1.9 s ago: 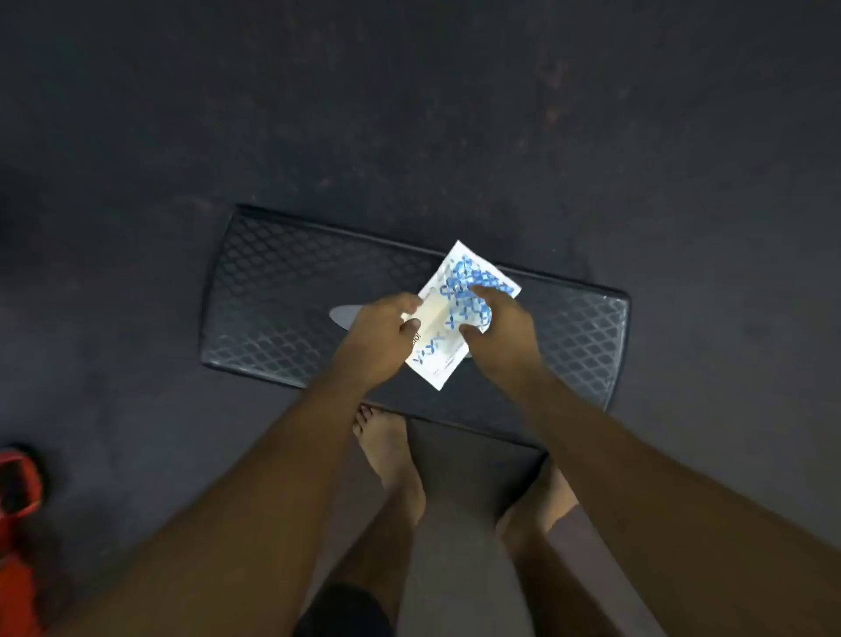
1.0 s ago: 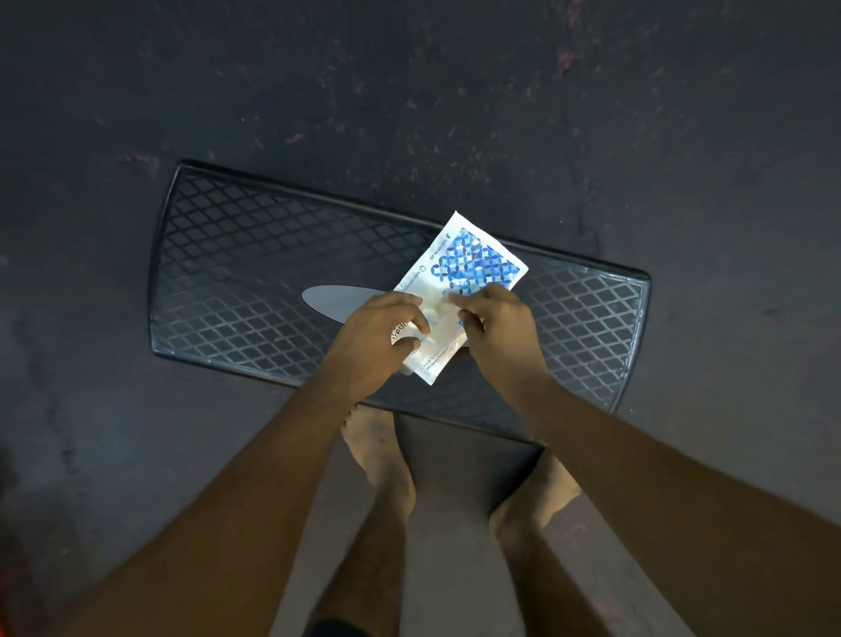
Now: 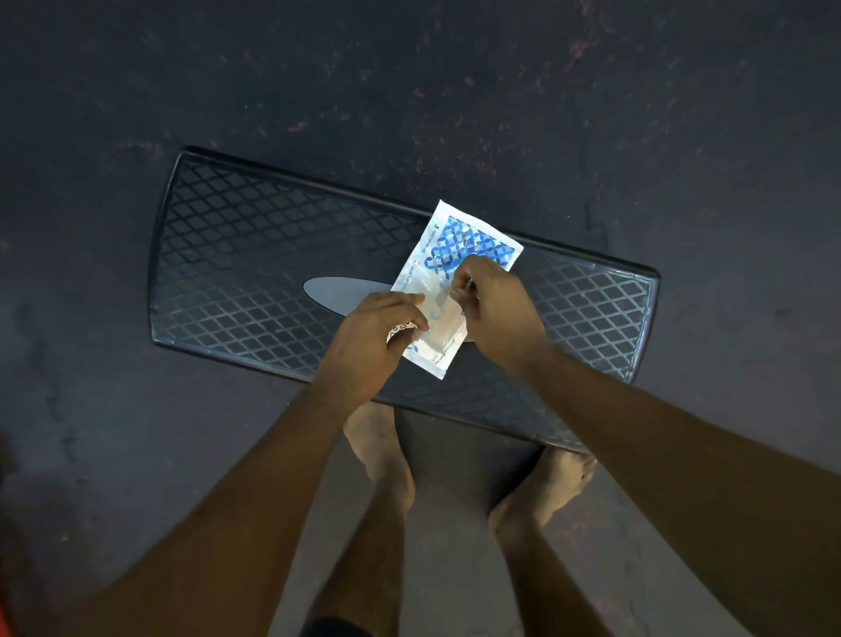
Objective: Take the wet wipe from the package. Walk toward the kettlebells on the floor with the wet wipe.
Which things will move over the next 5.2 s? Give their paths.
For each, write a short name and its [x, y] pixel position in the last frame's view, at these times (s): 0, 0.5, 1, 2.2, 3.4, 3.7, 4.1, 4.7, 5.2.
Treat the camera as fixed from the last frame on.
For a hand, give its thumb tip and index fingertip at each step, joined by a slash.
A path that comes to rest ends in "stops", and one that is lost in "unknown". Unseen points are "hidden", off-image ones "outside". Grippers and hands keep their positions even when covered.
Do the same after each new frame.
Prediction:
white wet wipe: hidden [450, 311] [461, 300] [534, 324] hidden hidden hidden hidden hidden
left hand: [410, 335]/[424, 329] [416, 339]/[427, 335] [421, 337]/[432, 330] [504, 295]/[502, 277] unknown
right hand: [458, 287]/[461, 291] [452, 302]/[454, 297] [480, 277]/[485, 279] [550, 344]/[550, 303] unknown

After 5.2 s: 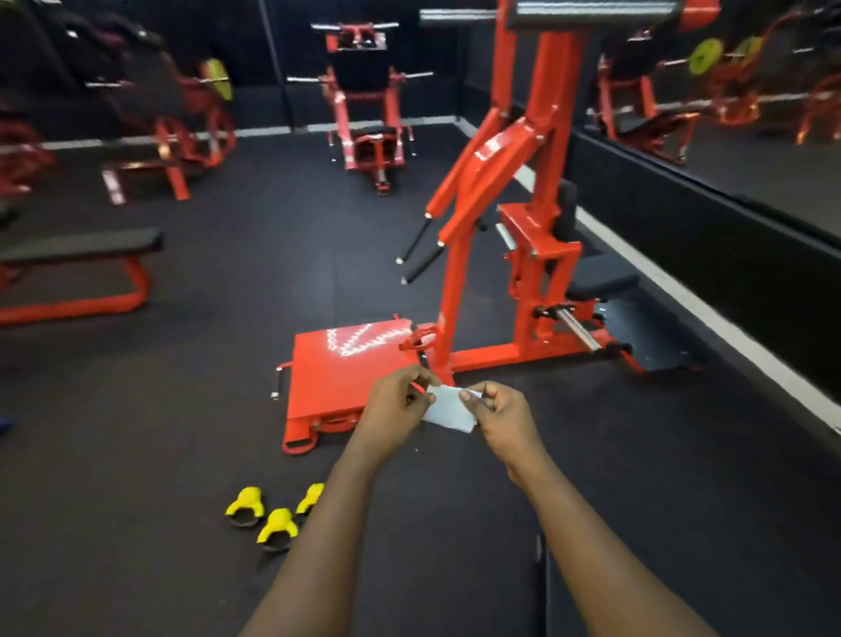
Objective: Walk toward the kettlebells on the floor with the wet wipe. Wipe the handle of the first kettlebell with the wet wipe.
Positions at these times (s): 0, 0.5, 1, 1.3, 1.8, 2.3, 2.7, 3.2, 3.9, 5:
white wet wipe: [449, 407] [289, 366] [233, 327] [202, 332] [145, 356] [150, 454] [242, 509] [302, 542] [305, 479] [295, 508]
left hand: [419, 396]/[430, 386] [266, 365]/[273, 354] [214, 328]/[214, 318] [185, 337]/[183, 326] [126, 371]/[118, 363] [155, 467]/[142, 471] [253, 511]/[247, 517] [310, 547]/[307, 548] [315, 483]/[311, 483] [324, 512]/[327, 517]
right hand: [452, 393]/[451, 402] [300, 355]/[301, 360] [234, 319]/[237, 321] [201, 326]/[205, 327] [137, 352]/[141, 351] [136, 459]/[138, 451] [236, 513]/[233, 515] [300, 548]/[299, 550] [303, 480]/[303, 480] [291, 510]/[291, 509]

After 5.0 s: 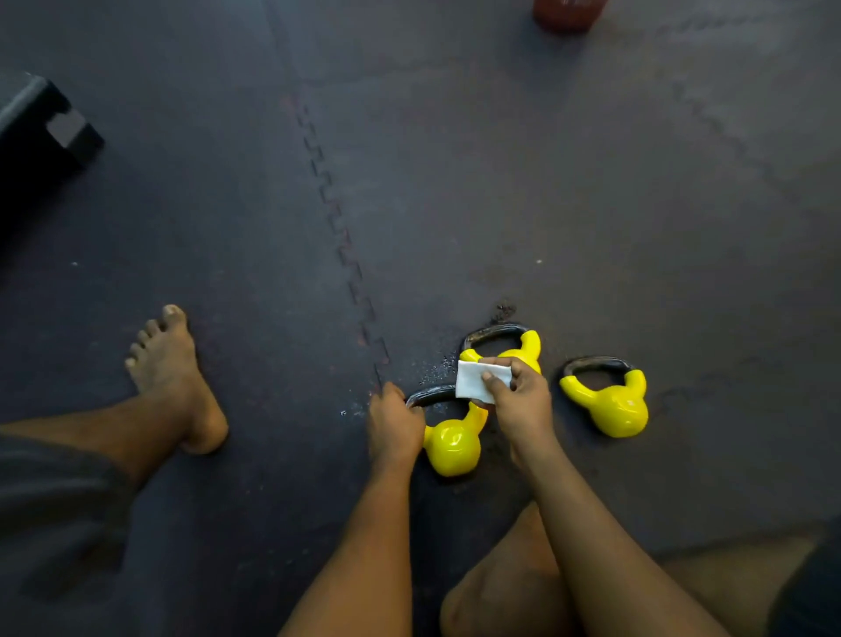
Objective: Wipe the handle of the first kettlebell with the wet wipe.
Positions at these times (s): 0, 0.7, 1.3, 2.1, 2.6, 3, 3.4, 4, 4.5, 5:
white wet wipe: [480, 381] [485, 428] [458, 427] [453, 435] [459, 442] [462, 447] [458, 439] [448, 439] [458, 424] [458, 422]
yellow kettlebell with black handle: [448, 435] [439, 460] [439, 468] [416, 469] [420, 467] [424, 468] [420, 467] [417, 464] [424, 463] [425, 455]
left hand: [414, 408]/[404, 402] [395, 474]/[370, 450] [397, 464]/[402, 439] [405, 420]/[399, 433] [403, 417]/[410, 416] [408, 419]/[414, 418] [405, 418]/[412, 421] [412, 414]/[416, 417] [407, 407]/[411, 428] [411, 396]/[408, 417]
right hand: [487, 375]/[486, 370] [495, 420]/[488, 414] [466, 421]/[447, 419] [458, 429]/[439, 424] [462, 441]/[453, 420] [465, 444]/[457, 424] [459, 447]/[457, 421] [453, 451]/[447, 423] [460, 436]/[453, 415] [462, 390]/[435, 408]

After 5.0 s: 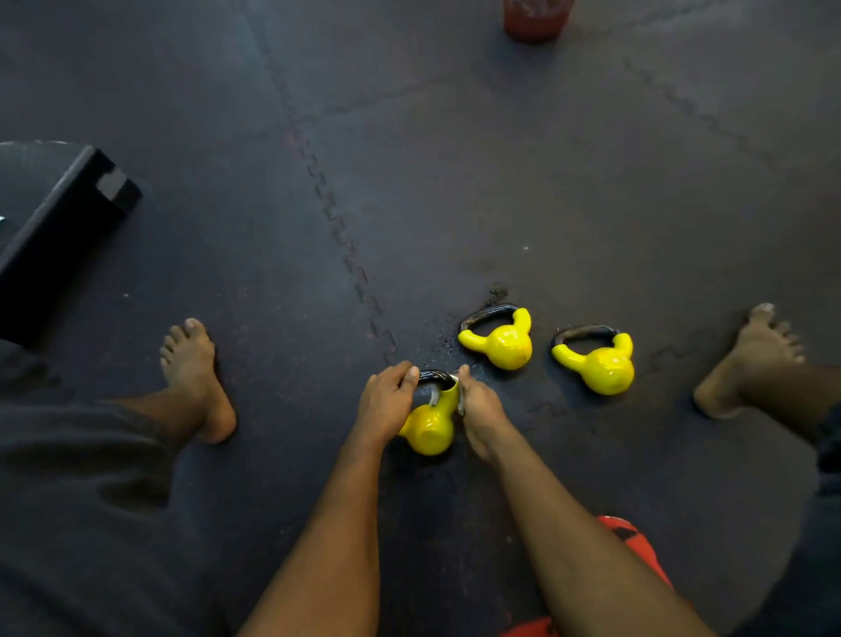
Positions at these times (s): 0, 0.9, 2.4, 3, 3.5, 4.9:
right hand: [457, 361]/[436, 380] [470, 384]/[452, 385] [456, 383]/[443, 401] [450, 389]/[437, 399] [457, 393]/[444, 402] [438, 442]/[462, 395]

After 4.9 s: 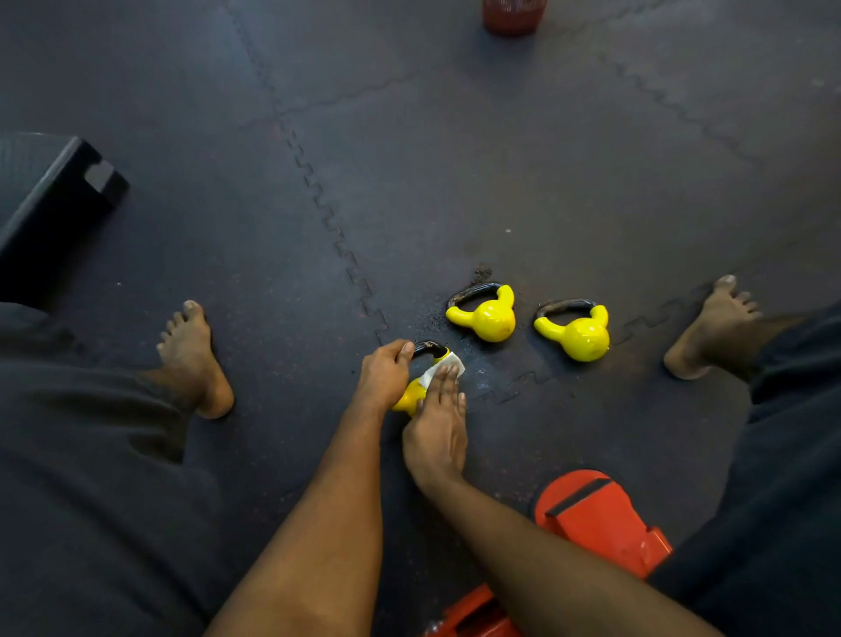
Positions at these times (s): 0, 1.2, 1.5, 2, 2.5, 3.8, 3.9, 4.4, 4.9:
white wet wipe: [444, 368] [440, 368] [439, 362] [438, 383] [435, 373] [457, 355] [466, 363] [460, 358] [452, 351]
yellow kettlebell with black handle: [417, 385] [416, 385] [419, 396] [420, 404] [418, 401] [427, 395] stops
left hand: [407, 344]/[413, 349] [407, 346]/[412, 352] [409, 354]/[407, 367] [423, 362]/[411, 368] [410, 356]/[404, 368] [411, 357]/[419, 353] stops
right hand: [429, 404]/[451, 360] [424, 392]/[450, 367] [428, 373]/[428, 368] [431, 400]/[422, 385] [430, 371]/[433, 375] [460, 370]/[460, 342] [465, 377]/[468, 348] [451, 382]/[457, 353] [466, 354]/[454, 350]

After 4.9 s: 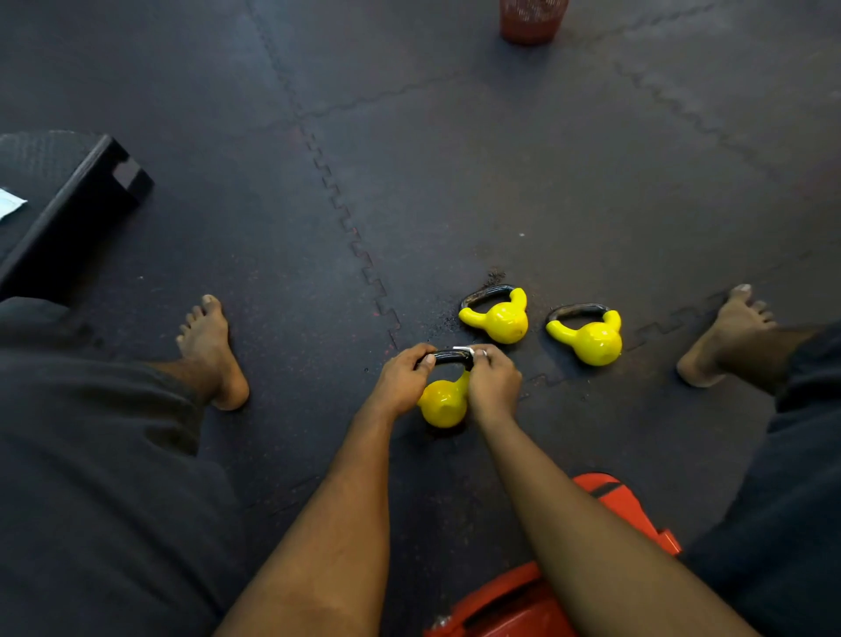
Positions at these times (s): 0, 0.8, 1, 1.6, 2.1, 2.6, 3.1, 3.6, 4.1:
white wet wipe: [465, 351] [466, 356] [466, 386] [466, 351] [470, 363] [477, 371] [479, 368] [474, 368] [473, 365]
left hand: [431, 358]/[438, 356] [436, 355]/[427, 362] [447, 366]/[440, 366] [435, 353]/[427, 360] [433, 353]/[427, 365] [447, 359]/[440, 368] [443, 355]/[438, 364] [434, 350]/[437, 368] [441, 349]/[440, 367]
right hand: [479, 354]/[467, 350] [480, 348]/[462, 356] [472, 372]/[465, 381] [488, 348]/[474, 351] [473, 380]/[479, 351] [472, 380]/[481, 367] [471, 380]/[472, 367] [475, 369]/[471, 354] [476, 369]/[474, 352]

